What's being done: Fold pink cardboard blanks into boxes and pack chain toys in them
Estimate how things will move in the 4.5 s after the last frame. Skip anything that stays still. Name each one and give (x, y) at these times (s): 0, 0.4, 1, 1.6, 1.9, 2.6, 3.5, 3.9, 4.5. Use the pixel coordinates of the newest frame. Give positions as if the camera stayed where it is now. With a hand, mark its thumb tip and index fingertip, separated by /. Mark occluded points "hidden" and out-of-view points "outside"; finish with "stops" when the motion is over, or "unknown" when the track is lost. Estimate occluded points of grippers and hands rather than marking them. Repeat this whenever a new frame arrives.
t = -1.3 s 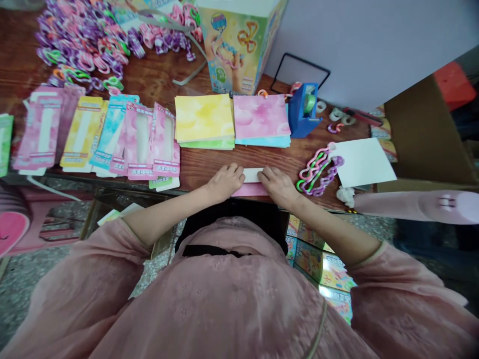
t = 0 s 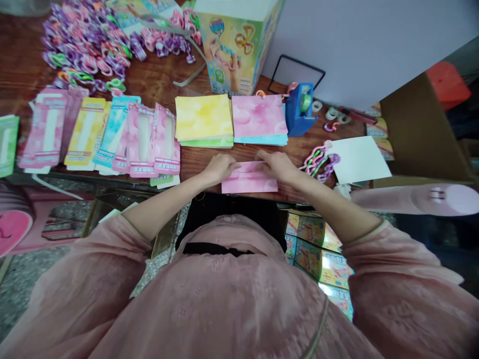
pink cardboard blanks: (249, 177) (249, 180) (248, 181) (249, 179) (250, 179) (251, 174) (255, 176) (257, 169) (260, 171)
left hand: (239, 164)/(233, 173) (240, 162)/(237, 170) (239, 166)/(236, 169) (240, 165)/(239, 167) (241, 164)/(240, 166) (235, 183)/(236, 176) (241, 186)/(239, 172) (247, 169)/(232, 162) (260, 178)/(246, 178)
right hand: (259, 165)/(255, 161) (258, 164)/(258, 168) (256, 172)/(251, 167) (256, 166)/(252, 168) (255, 166)/(251, 165) (265, 166)/(266, 157) (267, 166)/(267, 160) (276, 158)/(277, 144) (274, 164)/(271, 155)

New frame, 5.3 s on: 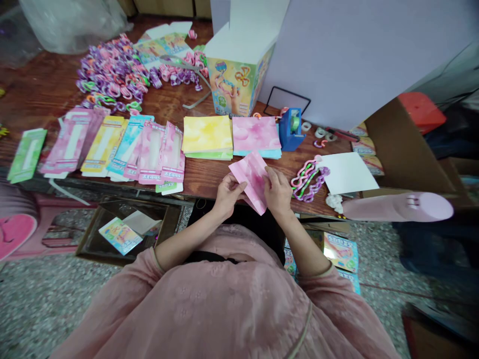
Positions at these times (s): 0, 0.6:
left hand: (250, 182)/(238, 183) (247, 178)/(228, 164)
right hand: (266, 176)/(262, 168) (278, 167)/(280, 160)

